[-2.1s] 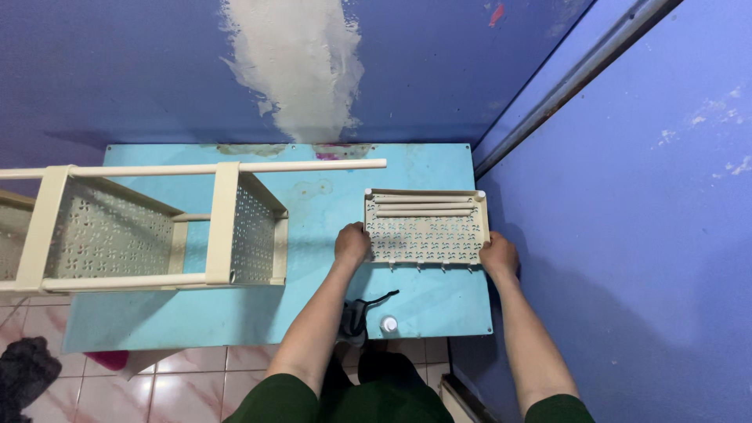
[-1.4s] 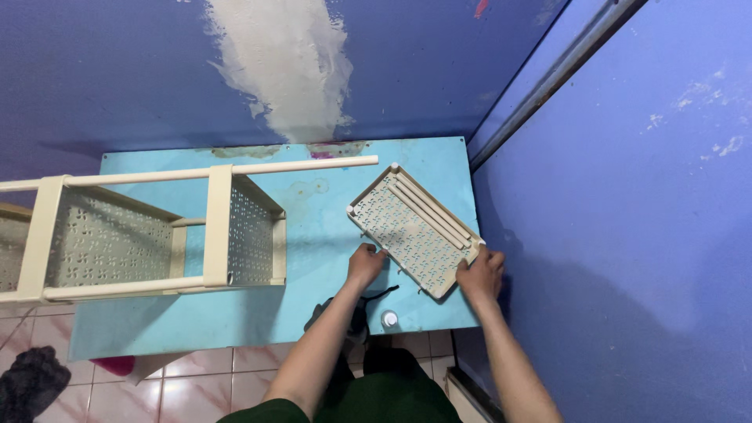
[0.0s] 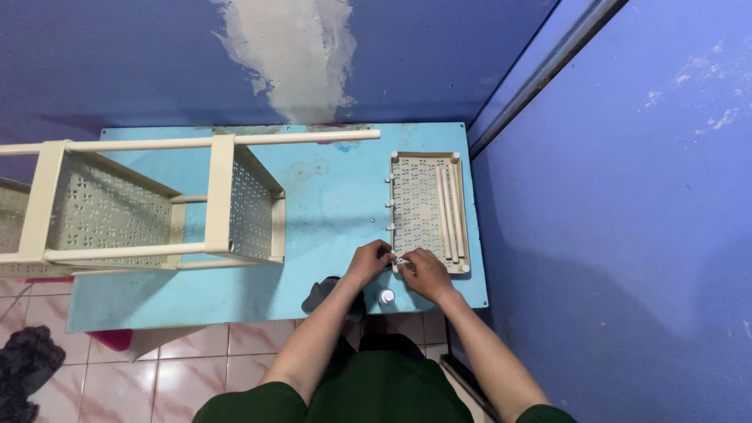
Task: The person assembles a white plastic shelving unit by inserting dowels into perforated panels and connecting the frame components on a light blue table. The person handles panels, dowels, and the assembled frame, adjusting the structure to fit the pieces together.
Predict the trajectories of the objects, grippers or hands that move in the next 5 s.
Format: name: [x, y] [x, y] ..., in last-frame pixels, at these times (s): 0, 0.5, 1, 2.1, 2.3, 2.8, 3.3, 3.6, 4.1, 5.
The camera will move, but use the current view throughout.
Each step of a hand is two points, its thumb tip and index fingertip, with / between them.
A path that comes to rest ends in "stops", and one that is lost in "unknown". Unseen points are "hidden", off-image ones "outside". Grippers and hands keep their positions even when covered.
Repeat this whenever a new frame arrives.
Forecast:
white plastic dowel: [458, 211] [458, 211] [458, 211] [458, 211] [458, 211] [458, 211] [458, 211] [458, 211] [460, 210] [457, 194]
left hand: [393, 256]/[388, 249] [393, 251]/[389, 248] [393, 233]/[391, 231] [397, 222]/[397, 206] [395, 225]/[397, 208] [393, 216]/[385, 197] [397, 199]/[393, 173] [394, 199]/[390, 172] [369, 225]/[365, 204] [349, 258]/[342, 238]
right hand: [401, 268]/[406, 260] [391, 269]/[397, 264] [398, 233]/[399, 221] [399, 211]/[396, 198] [401, 218]/[396, 197] [408, 203]/[405, 183] [394, 197]/[394, 172] [398, 197]/[396, 171] [465, 238]/[468, 233] [464, 228]/[473, 229]

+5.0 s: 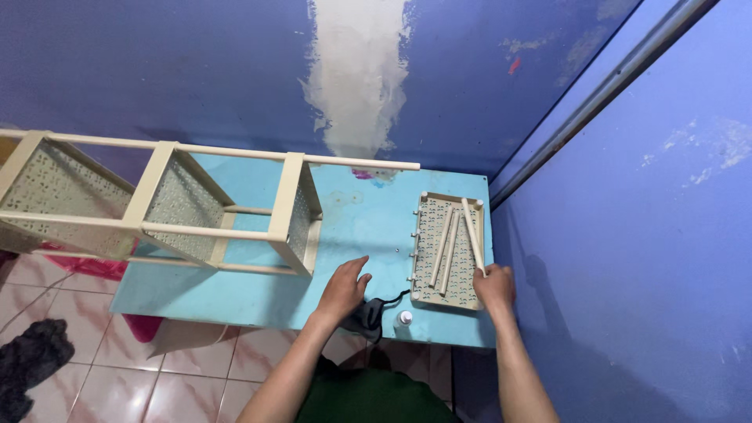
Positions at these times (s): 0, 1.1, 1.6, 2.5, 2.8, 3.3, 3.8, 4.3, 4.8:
white plastic dowel: [474, 237] [358, 244] [352, 242] [355, 243] [381, 254] [325, 338] [295, 335] [280, 330] [279, 330]
left hand: [369, 276]/[365, 257] [279, 247]/[277, 225] [279, 247]/[278, 226] [279, 247]/[277, 228] [278, 247]/[275, 225] [325, 335]/[326, 336] [279, 346]/[281, 345] [267, 339]/[265, 337] [265, 335]/[265, 336]
right hand: [477, 268]/[486, 271] [396, 261]/[396, 251] [389, 255]/[387, 240] [391, 253]/[392, 245] [418, 262]/[424, 263] [316, 356]/[318, 358] [300, 303]/[308, 303] [288, 303]/[300, 306] [288, 302]/[298, 303]

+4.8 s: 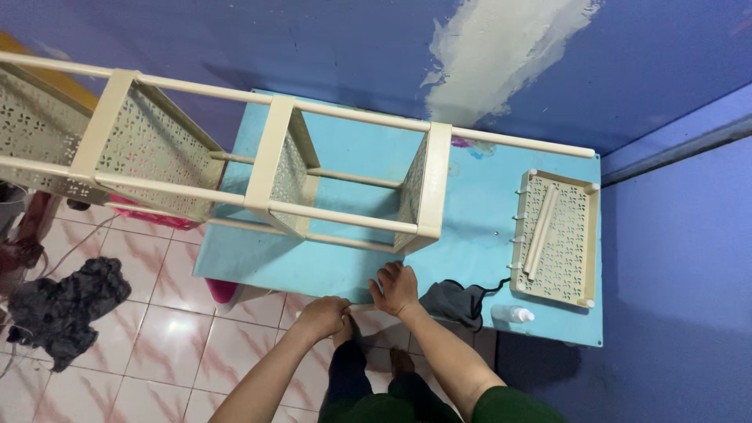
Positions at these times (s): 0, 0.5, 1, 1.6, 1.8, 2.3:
white plastic dowel: [358, 308] [353, 308] [408, 325] [501, 279] [518, 267] [503, 246]
left hand: [345, 312]/[343, 313] [343, 315]/[347, 311] [403, 334]/[404, 323] [422, 270]/[415, 250] [420, 244]/[415, 216] [418, 232]/[412, 217]
right hand: [373, 281]/[384, 283] [374, 279]/[383, 283] [419, 316]/[416, 297] [487, 277]/[483, 256] [470, 252]/[468, 240] [458, 238]/[456, 230]

